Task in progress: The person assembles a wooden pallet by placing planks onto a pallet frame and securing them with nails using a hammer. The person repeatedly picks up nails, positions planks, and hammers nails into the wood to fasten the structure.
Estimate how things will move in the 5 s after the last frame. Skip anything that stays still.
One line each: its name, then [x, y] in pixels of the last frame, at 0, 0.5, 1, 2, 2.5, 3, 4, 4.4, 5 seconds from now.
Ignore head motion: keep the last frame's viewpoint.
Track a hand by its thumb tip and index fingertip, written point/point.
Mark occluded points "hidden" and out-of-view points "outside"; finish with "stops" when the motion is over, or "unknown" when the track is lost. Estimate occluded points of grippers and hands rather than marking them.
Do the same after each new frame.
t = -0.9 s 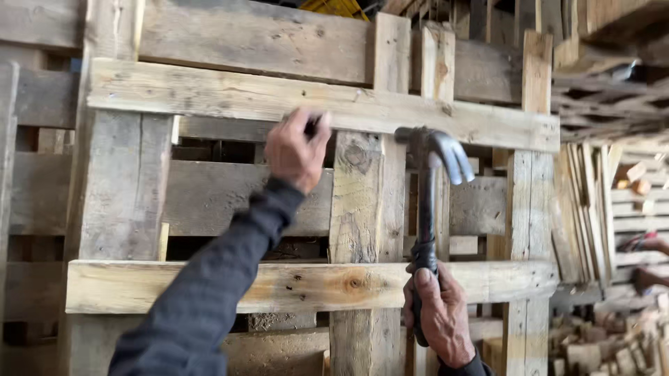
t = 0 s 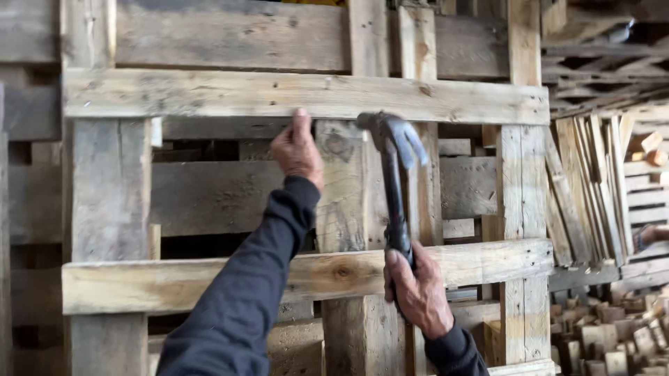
claw hammer with black grip: [395, 196] [653, 276] [610, 145] [433, 97] [388, 155] [397, 151] [402, 165] [430, 159] [662, 229]
bunch of metal nails: hidden hidden hidden hidden [299, 170] [315, 193] [324, 82] [324, 85] [284, 25]
left hand: [300, 110]/[307, 143] [309, 103]/[315, 139] [312, 101]/[297, 120] [311, 105]/[316, 130] [285, 155]/[302, 143] [305, 166]/[316, 170] [357, 95]/[357, 89] [357, 108]/[357, 97] [294, 12]/[298, 20]
right hand: [393, 250]/[390, 255] [599, 234]/[638, 207] [621, 153]/[525, 158] [448, 158]/[443, 182] [405, 205]/[397, 217] [401, 196]/[399, 205] [400, 208]/[399, 219] [424, 216]/[412, 216] [625, 180]/[652, 176]

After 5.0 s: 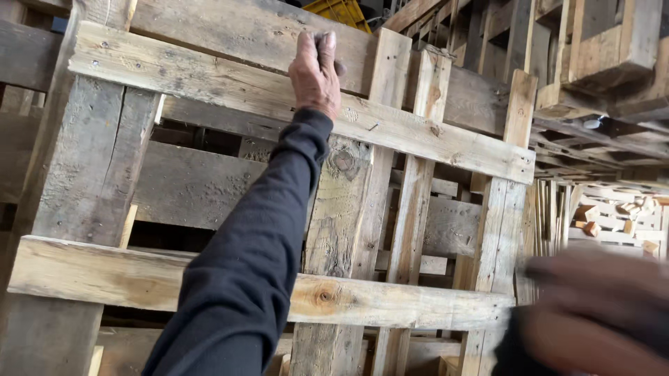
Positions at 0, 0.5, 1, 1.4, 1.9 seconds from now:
claw hammer with black grip: [617, 308] [612, 291] [606, 271] [477, 184] [525, 219]
bunch of metal nails: [318, 43] [310, 42] [309, 47] [310, 39] [413, 171]
left hand: [330, 34]/[331, 42] [317, 43]/[315, 37] [324, 42]/[323, 48] [325, 35]/[324, 39] [434, 145]/[428, 148]
right hand: [595, 260]/[614, 261] [621, 308]/[596, 276] [637, 313]/[562, 251] [482, 247]/[458, 254] [517, 280]/[494, 271]

